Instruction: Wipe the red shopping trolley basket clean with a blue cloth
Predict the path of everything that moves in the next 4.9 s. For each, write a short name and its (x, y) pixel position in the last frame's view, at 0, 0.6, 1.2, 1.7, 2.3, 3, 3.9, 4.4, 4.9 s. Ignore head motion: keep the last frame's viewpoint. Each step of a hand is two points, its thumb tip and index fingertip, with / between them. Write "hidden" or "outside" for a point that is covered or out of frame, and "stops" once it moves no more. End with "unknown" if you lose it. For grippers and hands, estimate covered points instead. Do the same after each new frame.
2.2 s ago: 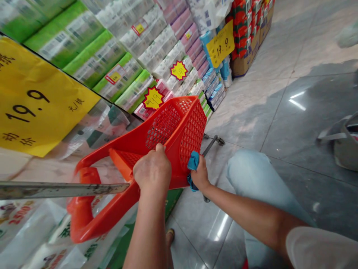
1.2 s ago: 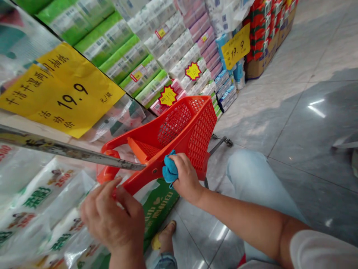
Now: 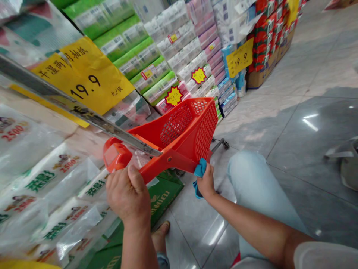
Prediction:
red shopping trolley: (179, 136) (178, 141) (174, 146) (157, 152) (147, 150) (137, 156) (178, 148) (187, 139) (182, 143)
blue cloth: (200, 173) (174, 177) (159, 196) (188, 199) (154, 231) (194, 180) (205, 151) (201, 157) (217, 157)
left hand: (131, 168)/(139, 180) (141, 186)/(143, 173) (137, 202)/(135, 179) (175, 208)/(157, 185) (151, 199)/(143, 177) (133, 194)/(128, 174) (119, 192)/(133, 184) (185, 160)/(185, 152) (172, 159)/(173, 154)
right hand: (201, 171)/(202, 161) (174, 178)/(171, 161) (162, 196)/(148, 180) (183, 197)/(165, 188) (157, 221)/(151, 209) (191, 180)/(182, 175) (201, 148)/(197, 147) (209, 157)/(199, 148) (221, 158)/(212, 150)

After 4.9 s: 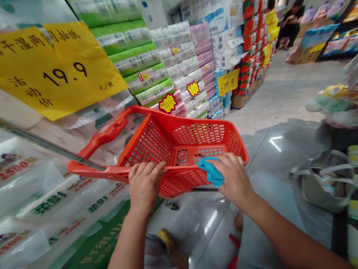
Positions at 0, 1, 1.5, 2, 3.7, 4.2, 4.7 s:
red shopping trolley: (176, 153) (177, 150) (174, 154) (173, 158) (160, 162) (158, 164) (156, 166)
blue cloth: (211, 170) (248, 158) (237, 144) (240, 149) (198, 152) (182, 161) (172, 172)
left hand: (164, 170)/(165, 165) (193, 169)/(192, 165) (189, 180)/(191, 174) (188, 182)/(195, 173) (177, 190)/(170, 194) unknown
right hand: (215, 172)/(207, 162) (240, 153)/(237, 153) (232, 143)/(230, 146) (236, 146)/(233, 147) (199, 154)/(197, 155) (183, 159)/(183, 160) (173, 168)/(173, 170)

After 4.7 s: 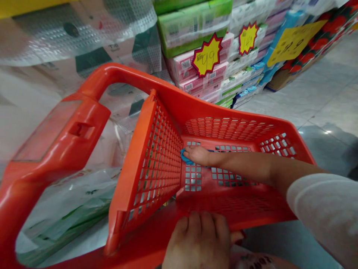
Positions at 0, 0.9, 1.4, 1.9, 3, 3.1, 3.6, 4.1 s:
red shopping trolley: (182, 164) (186, 168) (186, 166) (191, 164) (217, 193) (217, 184) (220, 185) (207, 196)
blue cloth: (186, 157) (192, 170) (206, 190) (235, 189) (205, 217) (200, 222) (166, 183) (141, 146)
left hand: (231, 232)/(212, 230) (235, 230)/(217, 235) (234, 236)/(217, 227) (228, 230)/(213, 228) outside outside (139, 249)/(123, 215) (125, 249)/(122, 206)
right hand: (189, 153)/(187, 154) (195, 174)/(193, 173) (210, 182)/(205, 182) (238, 187)/(229, 186) unknown

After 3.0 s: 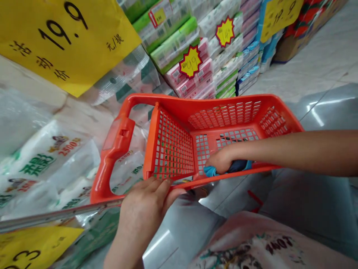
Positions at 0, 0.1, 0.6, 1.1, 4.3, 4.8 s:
red shopping trolley: (196, 146) (196, 141) (192, 137) (189, 148) (195, 141) (194, 139)
blue cloth: (203, 173) (199, 174) (170, 149) (151, 129) (192, 156) (189, 155)
left hand: (182, 190)/(169, 191) (180, 183)/(168, 188) (153, 165)/(145, 152) (150, 171)/(145, 152) (155, 159)/(149, 154) (156, 158)/(148, 153)

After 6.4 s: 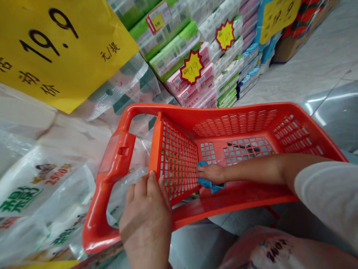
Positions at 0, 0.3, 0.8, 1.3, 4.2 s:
red shopping trolley: (201, 157) (197, 161) (196, 154) (194, 163) (205, 170)
blue cloth: (207, 179) (205, 167) (209, 149) (225, 176) (265, 184)
left hand: (161, 179)/(154, 172) (161, 179)/(154, 172) (164, 174)/(156, 171) (166, 175)/(159, 177) (241, 185)/(227, 183)
right hand: (205, 177)/(198, 176) (204, 162)/(201, 162) (207, 144)/(206, 144) (237, 183)/(229, 181) (255, 191)/(246, 189)

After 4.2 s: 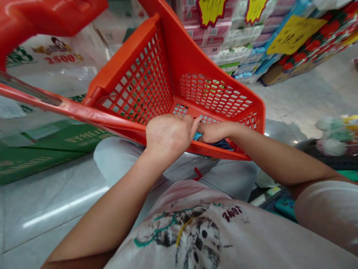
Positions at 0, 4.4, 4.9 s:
red shopping trolley: (173, 101) (170, 114) (164, 110)
blue cloth: (210, 142) (232, 180) (227, 168)
left hand: (198, 121)/(184, 127) (170, 165)/(165, 169) (180, 153)/(168, 159)
right hand: (201, 144)/(194, 144) (234, 177)/(228, 173) (216, 156)/(212, 156)

